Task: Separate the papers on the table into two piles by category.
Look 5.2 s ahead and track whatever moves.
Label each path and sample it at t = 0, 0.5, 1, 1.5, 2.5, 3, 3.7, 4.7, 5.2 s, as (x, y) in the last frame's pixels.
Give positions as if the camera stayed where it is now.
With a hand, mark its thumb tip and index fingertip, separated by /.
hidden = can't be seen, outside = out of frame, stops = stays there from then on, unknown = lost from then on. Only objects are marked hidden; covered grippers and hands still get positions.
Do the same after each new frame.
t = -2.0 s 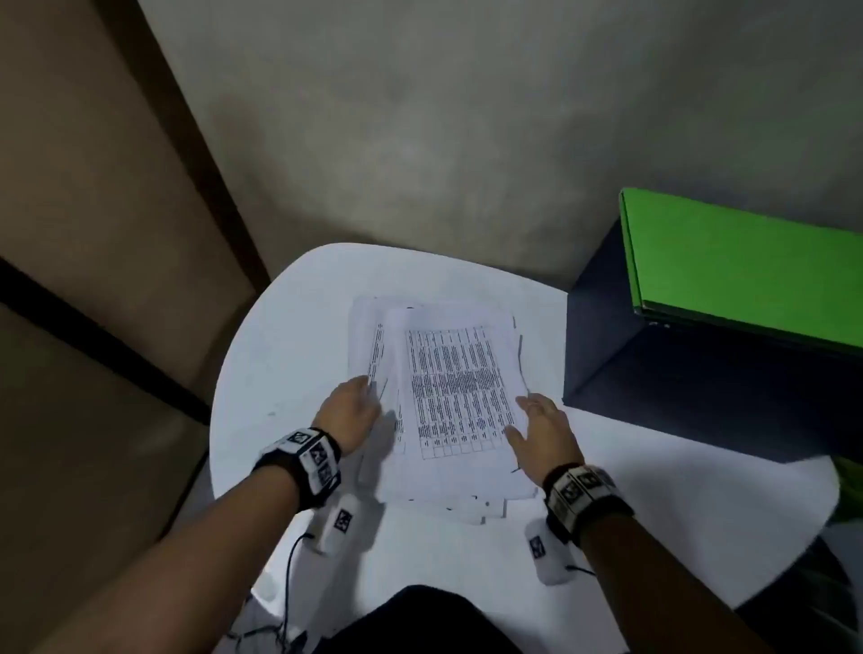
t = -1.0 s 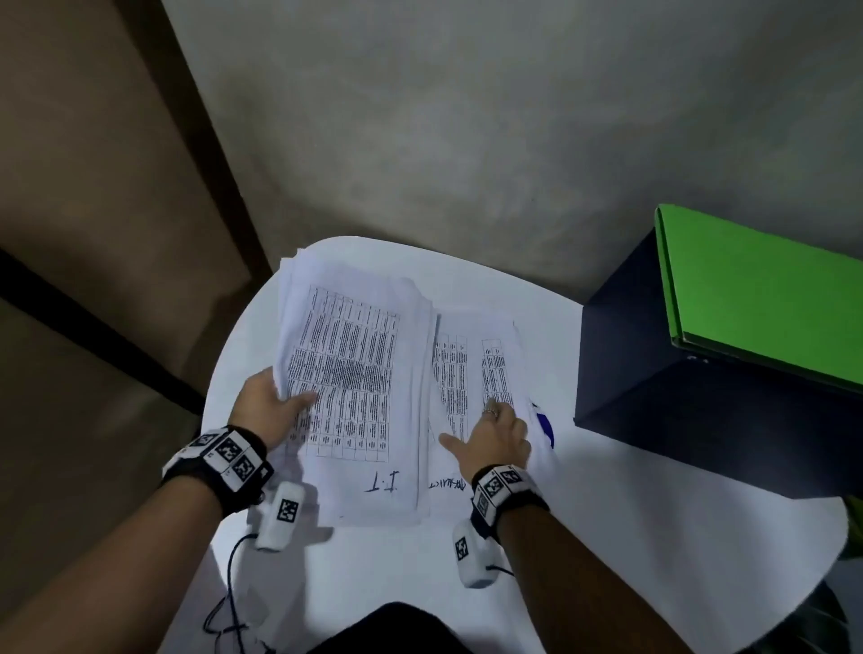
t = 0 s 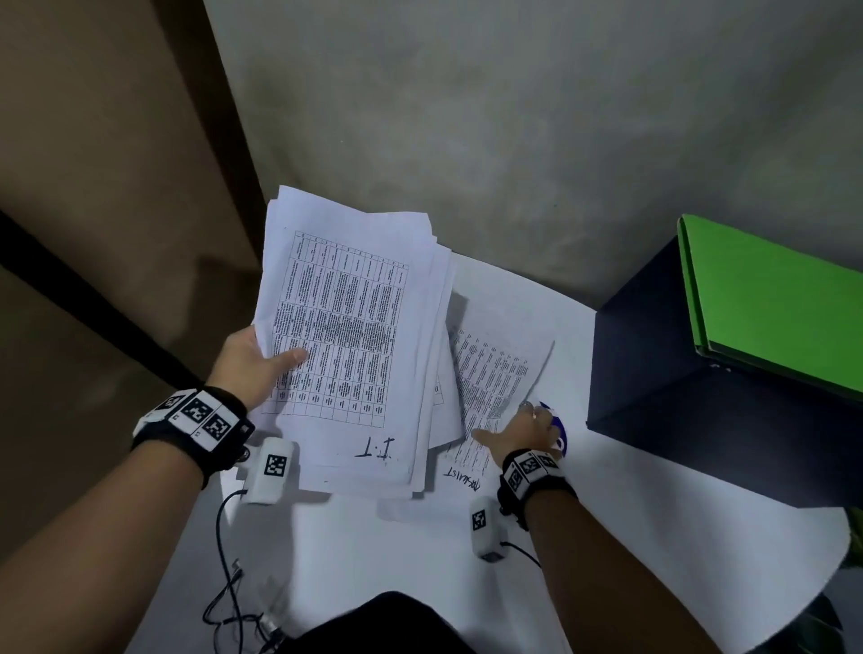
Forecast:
stack of printed papers: (351, 340) (334, 344) (324, 358) (344, 391) (385, 428) (338, 399) (350, 410) (399, 439) (352, 417)
printed sheets marked Tasklist: (488, 398) (484, 396) (473, 398) (506, 400) (400, 404) (344, 380) (357, 384) hidden hidden
printed sheets marked HR: hidden hidden hidden hidden hidden (458, 389) (475, 409) (408, 422) (356, 410)
printed sheets marked IT: hidden hidden hidden hidden hidden hidden hidden (499, 387) (479, 395)
left hand: (305, 348)/(298, 335) (290, 354)/(282, 341) (281, 368)/(269, 355) (303, 393)/(286, 390) (353, 406)/(334, 402) (282, 396)/(277, 380) (298, 404)/(293, 388) (355, 413)/(338, 407) (292, 409)/(283, 389)
right hand: (473, 431)/(522, 411) (470, 436)/(525, 405) (482, 440)/(513, 418) (517, 436)/(538, 419) (446, 420)/(466, 397) (445, 434)/(477, 428) (502, 434)/(522, 408) (458, 437)/(476, 424) (472, 441)/(524, 414)

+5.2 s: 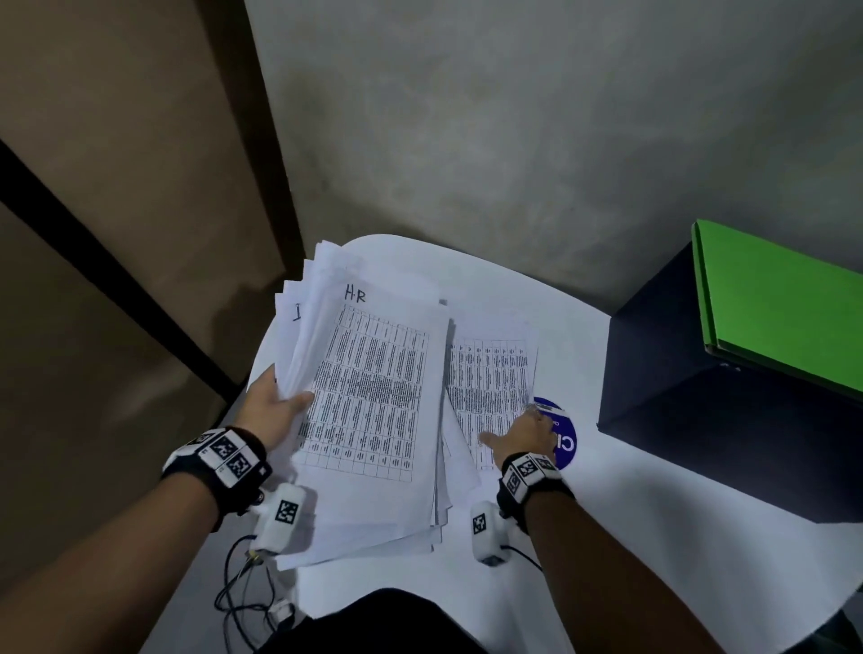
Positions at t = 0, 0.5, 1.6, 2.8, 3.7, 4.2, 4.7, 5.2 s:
stack of printed papers: (367, 405) (386, 422) (432, 324) (375, 322) (385, 409) (378, 447) (397, 420) (389, 418)
printed sheets marked HR: (371, 398) (389, 405) hidden hidden hidden hidden hidden hidden
printed sheets marked IT: (491, 391) (547, 343) (449, 327) (388, 333) (396, 413) hidden hidden hidden
printed sheets marked IT: hidden hidden hidden (492, 384) (496, 391) (498, 326) (404, 404) (393, 402)
left hand: (311, 393)/(304, 374) (334, 397)/(327, 391) (348, 353)/(346, 319) (328, 343)/(320, 336) (342, 409)/(307, 416) (341, 423)/(330, 420) (350, 413)/(328, 415) (340, 415)/(324, 414)
right hand: (481, 435)/(534, 413) (600, 375)/(610, 363) (498, 342)/(518, 316) (458, 433)/(522, 406) (510, 430)/(540, 403) (532, 359)/(564, 356) (489, 413)/(493, 417) (525, 402)/(526, 408)

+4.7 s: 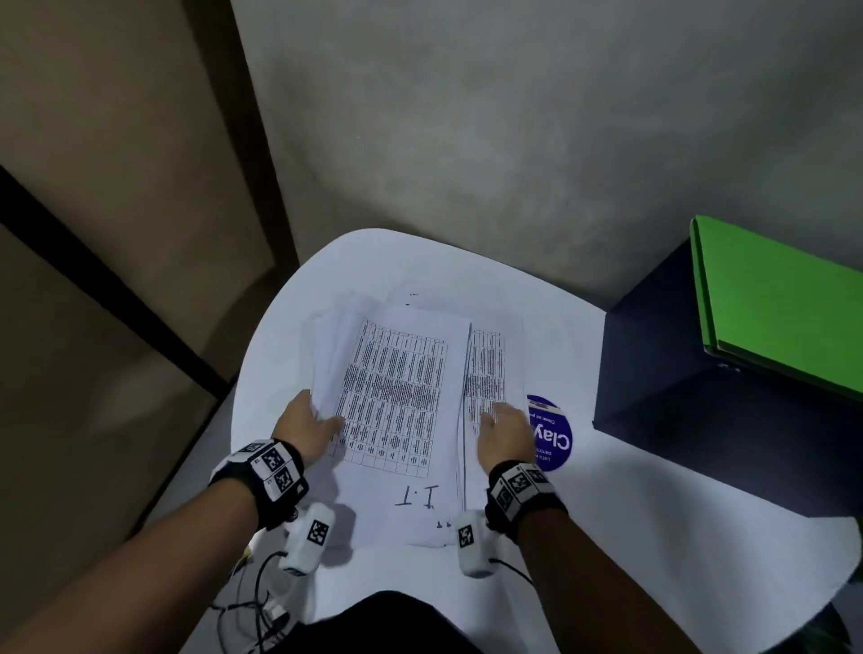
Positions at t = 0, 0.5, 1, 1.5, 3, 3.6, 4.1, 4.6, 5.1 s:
stack of printed papers: (391, 421) (382, 419) (380, 423) (390, 420) (431, 329) (333, 315) (376, 425) (377, 424) (368, 430)
printed sheets marked IT: (491, 378) (489, 382) (549, 301) (394, 406) hidden hidden hidden hidden hidden
printed sheets marked IT: hidden hidden hidden (490, 365) (490, 365) (489, 368) (503, 360) (520, 368) (523, 270)
left hand: (343, 415)/(320, 417) (332, 417)/(315, 416) (333, 421)/(321, 416) (340, 398)/(311, 394) (371, 343)/(362, 324) (299, 345)/(274, 358) (334, 423)/(301, 433) (332, 423)/(302, 433) (331, 412)/(315, 409)
right hand: (484, 413)/(488, 416) (521, 402)/(521, 408) (643, 333)/(646, 339) (474, 432)/(468, 404) (485, 329)/(505, 309) (479, 423)/(521, 413) (551, 388)/(574, 376) (581, 386)/(591, 383) (607, 324)/(610, 321)

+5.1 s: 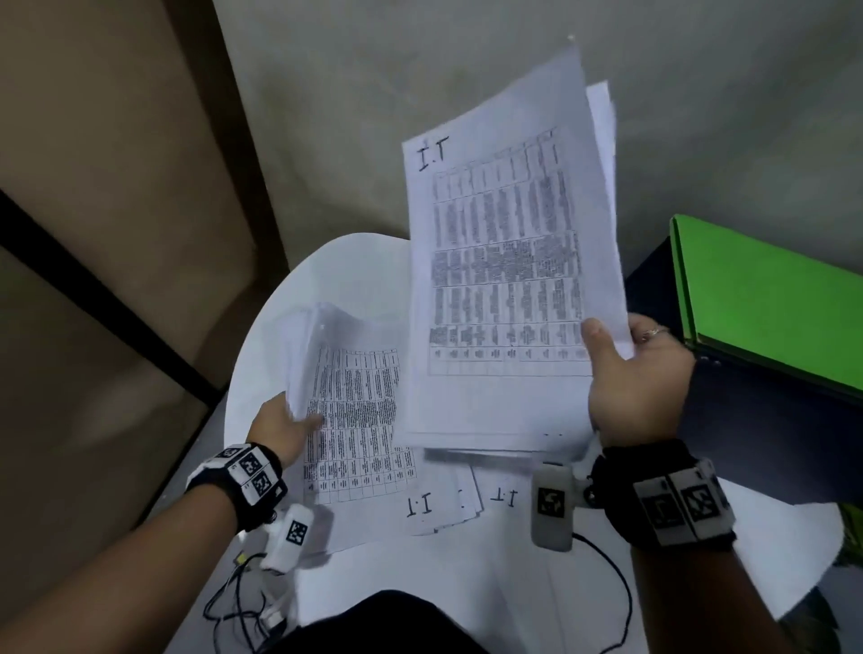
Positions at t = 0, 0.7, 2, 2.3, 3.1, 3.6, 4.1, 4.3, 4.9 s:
stack of printed papers: (361, 432) (367, 418) (380, 427) (381, 429) (356, 443) (385, 428) (374, 431) (373, 434) (441, 423)
printed sheets marked IT: (510, 270) (367, 408) hidden hidden hidden hidden hidden hidden hidden
printed sheets marked IT: hidden (503, 381) (396, 410) (394, 412) (358, 409) hidden hidden hidden hidden
printed sheets marked IT: hidden hidden (496, 381) (500, 400) (478, 343) (385, 430) (371, 433) (370, 434) hidden
printed sheets marked IT: hidden hidden hidden hidden hidden (493, 380) (487, 367) (538, 294) (447, 406)
left hand: (324, 414)/(309, 412) (320, 410)/(287, 392) (325, 395)/(300, 401) (324, 413)/(293, 410) (328, 408)/(302, 414) (334, 418)/(303, 414) (317, 425)/(283, 412) (314, 422)/(286, 416) (372, 389)/(348, 394)
right hand: (591, 320)/(593, 317) (531, 389)/(571, 373) (478, 405)/(493, 397) (511, 420)/(545, 411) (521, 372)/(538, 380) (500, 417)/(552, 407) (490, 406)/(509, 403) (539, 358)/(553, 357) (500, 454)/(536, 442)

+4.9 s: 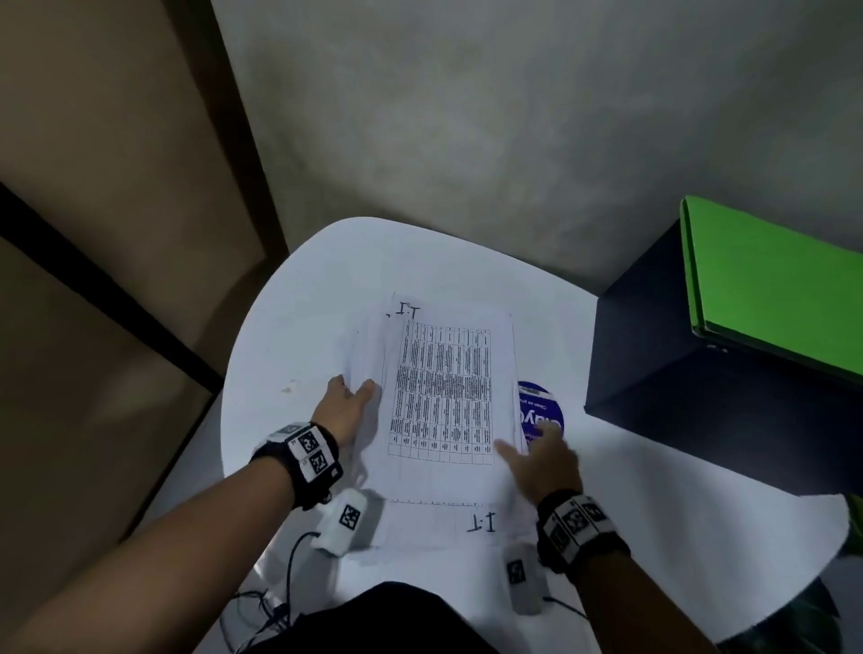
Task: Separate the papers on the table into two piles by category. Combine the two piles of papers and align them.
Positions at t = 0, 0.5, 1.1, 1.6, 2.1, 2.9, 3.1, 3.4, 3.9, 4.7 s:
stack of printed papers: (438, 411) (435, 407) (490, 304) (481, 327) (487, 345) (485, 352) (483, 355) (485, 354) (489, 373) (494, 373)
left hand: (368, 376)/(345, 381) (387, 382)/(354, 378) (395, 316)/(393, 286) (399, 313)/(395, 297) (431, 302)/(379, 256) (441, 323)/(407, 279) (437, 325)/(407, 280) (437, 323)/(410, 278) (439, 336)/(414, 301) (420, 261)/(400, 236)
right hand: (498, 442)/(535, 431) (479, 418)/(518, 392) (546, 344)/(554, 349) (545, 349)/(578, 335) (570, 323)/(623, 281) (605, 318)/(598, 283) (589, 319)/(613, 269) (580, 327)/(626, 304) (554, 371)/(598, 319) (544, 384)/(569, 359)

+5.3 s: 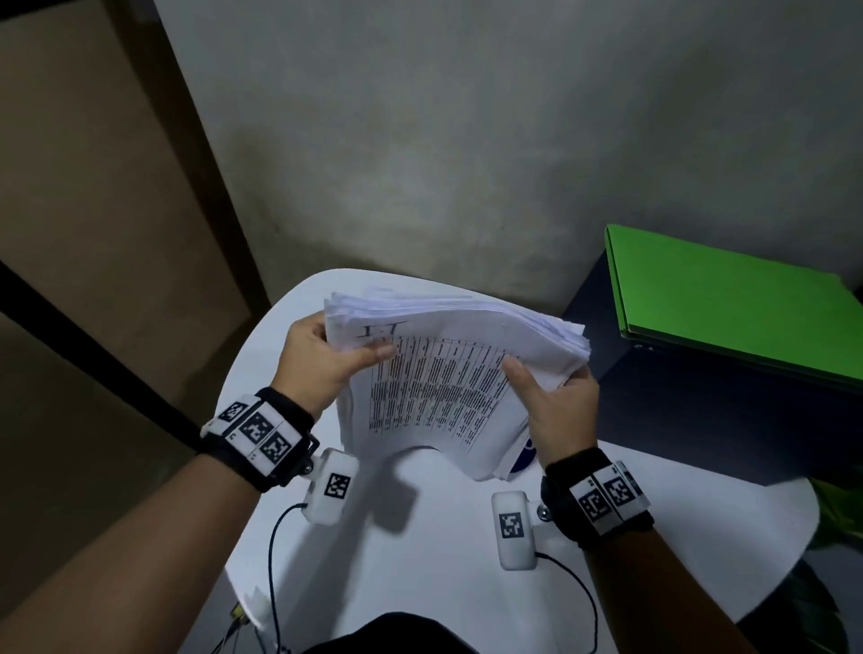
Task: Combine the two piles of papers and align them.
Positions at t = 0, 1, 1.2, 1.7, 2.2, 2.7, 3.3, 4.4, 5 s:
stack of printed papers: (448, 380) (446, 394) stops
left hand: (392, 356)/(381, 322) (397, 377)/(385, 337) (398, 380)/(387, 339) (396, 369)/(388, 341) (389, 381)/(368, 328) (346, 308)/(354, 288) (373, 294)/(369, 275) (365, 321)/(359, 299) (407, 377)/(373, 306)
right hand: (504, 367)/(527, 349) (564, 336)/(568, 322) (546, 329)/(548, 331) (541, 350)/(587, 334) (504, 402)/(537, 358) (500, 393)/(520, 363) (498, 390)/(518, 361) (544, 344)/(536, 335) (501, 383)/(537, 348)

